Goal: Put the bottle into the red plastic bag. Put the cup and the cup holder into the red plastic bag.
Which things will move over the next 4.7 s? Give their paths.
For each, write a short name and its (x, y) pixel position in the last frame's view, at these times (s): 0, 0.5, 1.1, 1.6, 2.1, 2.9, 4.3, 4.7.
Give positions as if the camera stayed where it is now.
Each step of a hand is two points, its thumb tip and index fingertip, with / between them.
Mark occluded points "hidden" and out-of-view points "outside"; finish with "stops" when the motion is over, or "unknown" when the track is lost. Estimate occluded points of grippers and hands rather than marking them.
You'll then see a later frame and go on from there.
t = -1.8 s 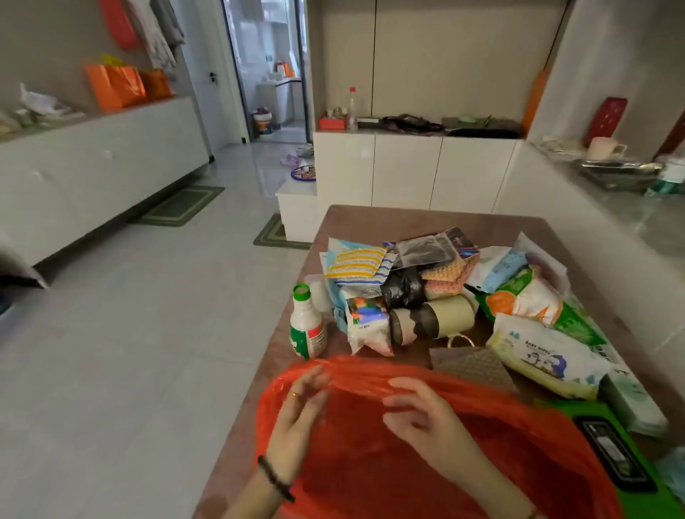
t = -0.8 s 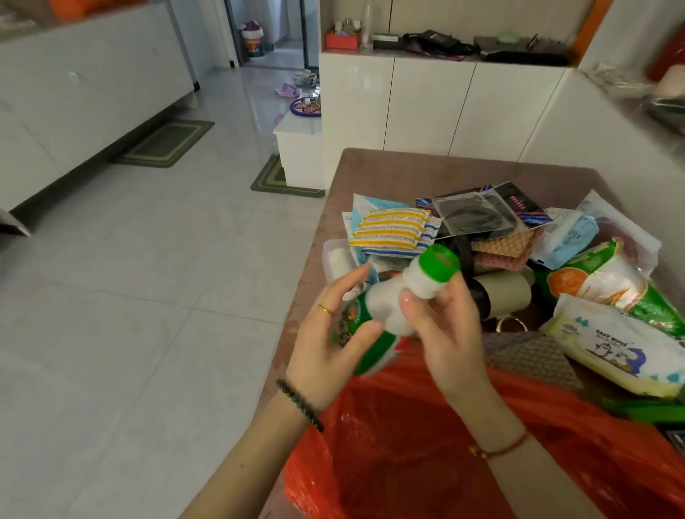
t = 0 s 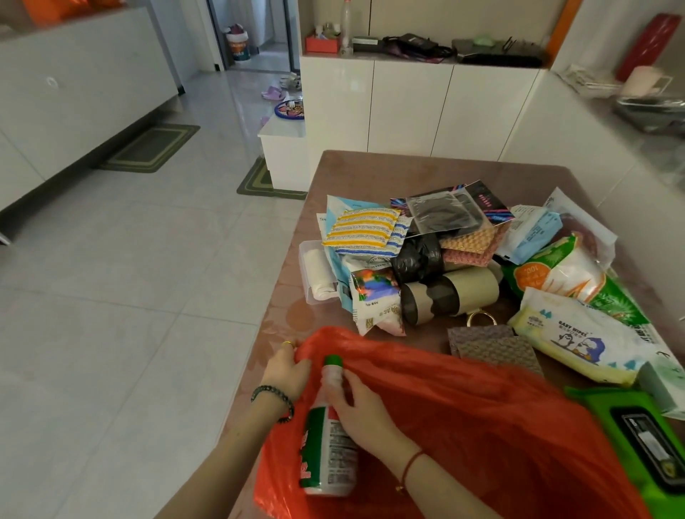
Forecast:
red plastic bag: (449, 439) (422, 429) (424, 438) (447, 437) (447, 437) (454, 448) (430, 450) (430, 450)
brown woven scouring pad: (495, 351) (495, 351) (495, 351) (484, 350) (488, 349) (374, 434) (390, 423) (390, 423)
green wet wipes pack: (637, 449) (637, 449) (637, 449) (637, 449) (637, 449) (637, 449) outside (511, 469)
left hand: (304, 355)/(302, 343) (295, 330)/(283, 333) (354, 417)/(354, 382) (483, 368)/(473, 345) (479, 344)/(475, 327) (393, 327)/(385, 331) outside/(684, 357) (516, 426)/(492, 384)
right hand: (327, 377)/(328, 374) (397, 323)/(395, 324) (475, 404)/(455, 378) (501, 375)/(484, 334) (492, 369)/(488, 337) (381, 431)/(392, 416) unknown

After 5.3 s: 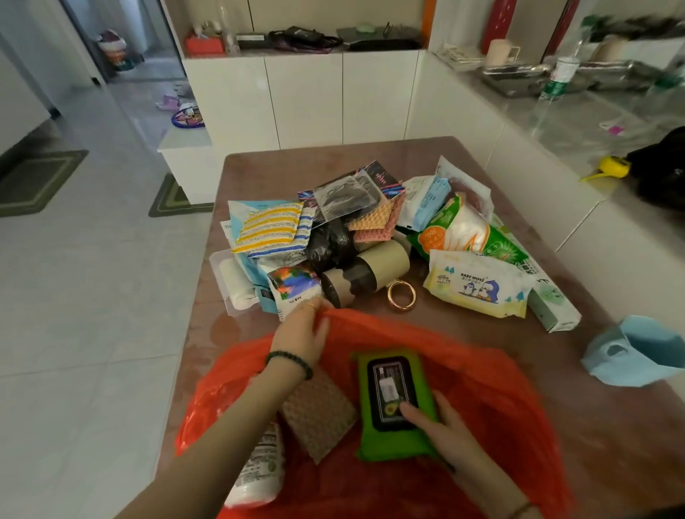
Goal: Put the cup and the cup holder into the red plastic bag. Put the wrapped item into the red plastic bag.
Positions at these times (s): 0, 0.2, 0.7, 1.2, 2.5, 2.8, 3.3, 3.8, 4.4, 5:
red plastic bag: (369, 428) (367, 425) (319, 408) (319, 408) (347, 405) (358, 409) (369, 395) (361, 353) stops
white bottle with green cap: (257, 465) (257, 465) (257, 465) (257, 465) (257, 465) (257, 465) (285, 439) (279, 416) stops
green wet wipes pack: (394, 403) (376, 398) (391, 392) stops
light blue plastic cup: (636, 351) (636, 351) (643, 352) (636, 338) (443, 373) (443, 373) (435, 360) (428, 354) stops
packaged black eye mask: (351, 194) (351, 194) (351, 194) (351, 194) (351, 194) (351, 194) (351, 194) (351, 194) (383, 142) (287, 199)
left hand: (326, 311)/(333, 304) (340, 324)/(346, 308) (586, 349)/(562, 297) (653, 358)/(626, 321) (411, 375)/(394, 333) (297, 401)/(244, 316) (292, 354)/(285, 358) (318, 274)/(298, 225) (348, 179)/(367, 197) (279, 181)/(294, 181)
right hand: (395, 416)/(404, 390) (383, 407)/(390, 378) (644, 364)/outside (640, 364)/(669, 313) (513, 345)/(508, 316) (448, 348)/(485, 292) (434, 355)/(454, 304) (409, 200)/(422, 190) (428, 123)/(427, 122) (333, 188)/(334, 186)

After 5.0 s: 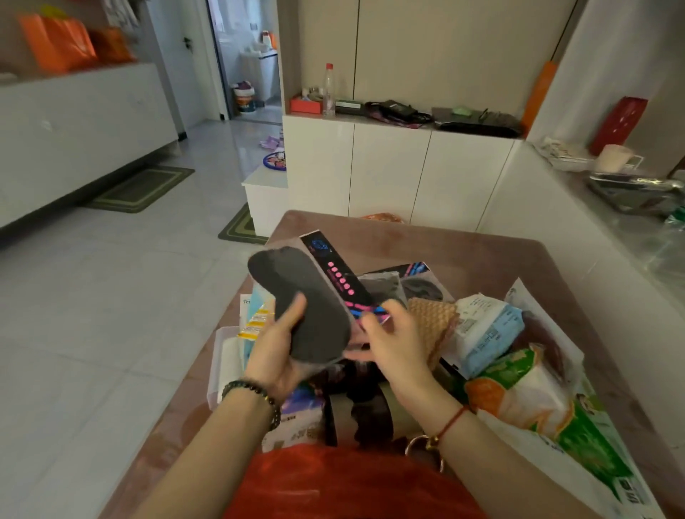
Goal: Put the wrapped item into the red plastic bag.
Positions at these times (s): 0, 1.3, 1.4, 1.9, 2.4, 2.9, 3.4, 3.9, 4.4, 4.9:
red plastic bag: (348, 487) (348, 487) (348, 487) (348, 487) (348, 487) (348, 487) (348, 487) (348, 487) outside outside
packaged black eye mask: (308, 302) (414, 333) (427, 337) (458, 262) (256, 219) (230, 240) (323, 288) (425, 412) (305, 515) hidden
packaged round pink mat: (544, 335) (537, 319) (551, 325) (509, 356) (305, 281) (269, 293) (339, 413) outside outside outside
packaged black eye mask: (412, 287) (412, 287) (412, 287) (412, 287) (412, 287) (403, 257) (415, 398) outside outside outside
left hand: (297, 290)/(319, 287) (410, 349)/(407, 337) (424, 356)/(421, 342) (468, 333)/(488, 342) (293, 288)/(289, 267) (260, 299)/(255, 284) (363, 389)/(361, 367) outside (238, 484)/(249, 491) outside/(270, 487)
right hand: (364, 307)/(363, 309) (545, 340)/(557, 328) (572, 348)/(565, 349) (562, 358)/(560, 365) (457, 241)/(455, 235) (420, 262)/(425, 257) (423, 432)/(432, 419) outside outside (440, 518)/(442, 482)

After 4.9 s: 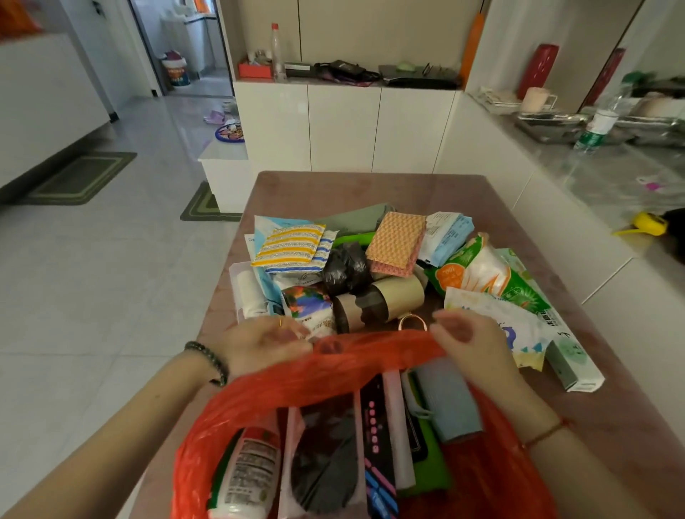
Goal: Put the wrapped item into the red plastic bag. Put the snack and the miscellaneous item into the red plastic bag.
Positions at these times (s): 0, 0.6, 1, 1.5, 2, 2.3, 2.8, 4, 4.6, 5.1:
red plastic bag: (359, 433) (363, 467) (363, 467) (363, 467) (363, 467) (363, 467) (365, 459) (359, 419) stops
beige cup with gold ring handle: (399, 295) (394, 293) (413, 293) (475, 365) (502, 476) (490, 474) (509, 495) stops
smoky clear and beige cup holder: (356, 309) (359, 307) (364, 318) (363, 303) (430, 442) (410, 468) (415, 494) outside stops
yellow and blue striped scouring pads: (293, 248) (293, 248) (293, 248) (293, 248) (293, 248) (293, 248) (293, 248) (293, 248) (293, 263) (309, 273)
orange and pink scouring pads: (396, 243) (396, 243) (396, 243) (396, 243) (396, 243) (396, 243) (396, 243) (396, 243) (396, 243) (392, 269)
left hand: (313, 345)/(313, 333) (353, 310)/(356, 317) (346, 295)/(353, 301) (326, 270)/(349, 273) (394, 424)/(416, 455) (381, 477)/(405, 499) outside (348, 416)/(342, 394) (287, 255)/(294, 273) (307, 264)/(303, 265)
right hand: (429, 325)/(428, 310) (379, 299)/(414, 273) (406, 286)/(430, 272) (502, 342)/(477, 348) (492, 465)/(520, 443) (504, 488)/(518, 436) outside (436, 341)/(431, 325) (322, 263)/(309, 250) (386, 239)/(398, 213)

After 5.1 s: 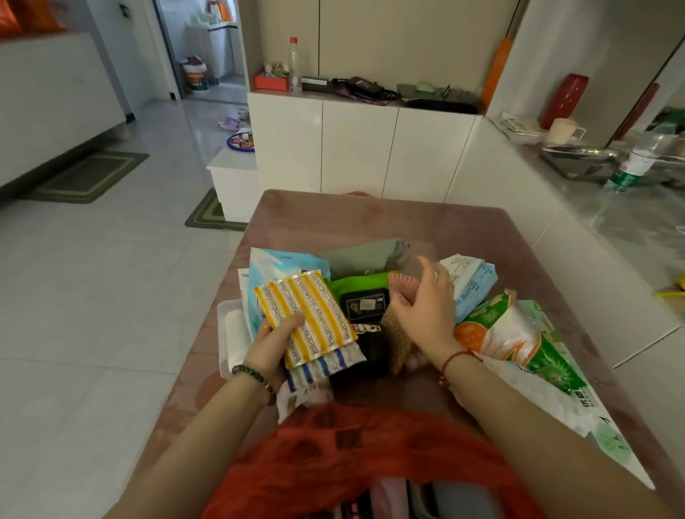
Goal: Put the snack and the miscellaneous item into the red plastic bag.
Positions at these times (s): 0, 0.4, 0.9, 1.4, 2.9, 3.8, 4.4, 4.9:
red plastic bag: (369, 465) (369, 465) (369, 465) outside outside outside outside outside
yellow and blue striped scouring pads: (307, 323) (297, 382) outside outside outside stops
orange and pink scouring pads: (402, 321) (411, 296) outside outside outside stops
black garbage bag roll: (369, 353) (369, 353) (369, 353) (369, 353) (360, 339) outside outside outside
yellow and white baby wipes pack: (541, 396) (541, 396) (541, 396) (541, 396) (541, 396) (541, 396) (513, 402) (519, 383)
left hand: (305, 318)/(300, 313) (297, 409)/(281, 338) outside/(300, 458) (218, 462)/(222, 427) (327, 442)/(331, 416) (338, 480)/(326, 487) (445, 458)/(450, 399) (371, 429)/(376, 406)
right hand: (399, 292)/(414, 261) (413, 302)/(441, 250) outside/(429, 454) outside (346, 332)/(372, 311) outside/(429, 512) (505, 419)/(522, 362) (511, 396)/(538, 362)

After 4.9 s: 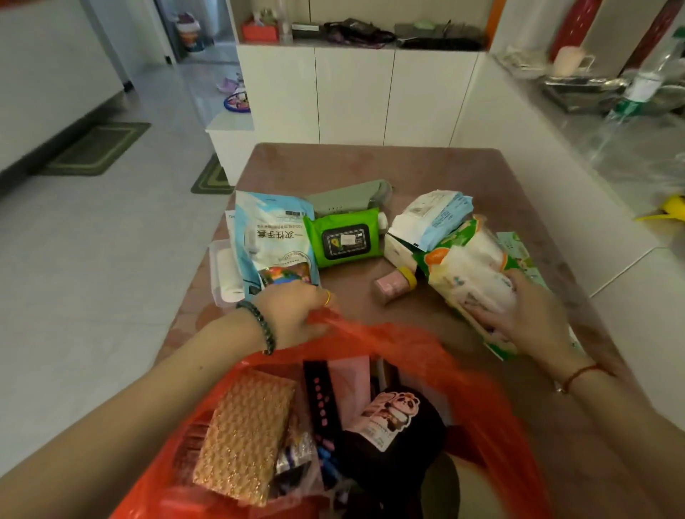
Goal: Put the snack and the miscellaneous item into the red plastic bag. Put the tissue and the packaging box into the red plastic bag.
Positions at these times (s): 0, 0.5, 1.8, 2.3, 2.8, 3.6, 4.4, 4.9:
red plastic bag: (342, 428) (328, 427) (363, 364) (363, 364) (363, 364) (384, 395) (356, 393) (356, 393)
yellow and white baby wipes pack: (474, 291) (324, 424) hidden hidden hidden (335, 351) (335, 351) hidden
blue and white tissue pack: (431, 220) (431, 220) (431, 220) (434, 217) (515, 166) outside outside hidden
left hand: (331, 324)/(339, 309) (332, 276)/(328, 277) (393, 196)/(386, 206) (416, 211)/(406, 216) (460, 211)/(462, 199) outside (186, 346)/(231, 334) (323, 219)/(300, 212)
right hand: (466, 302)/(495, 273) (321, 380)/(297, 390) (464, 188)/(479, 186) (453, 192)/(454, 194) (551, 134)/(539, 111) outside/(216, 476) (299, 302)/(294, 285) (350, 233)/(378, 213)

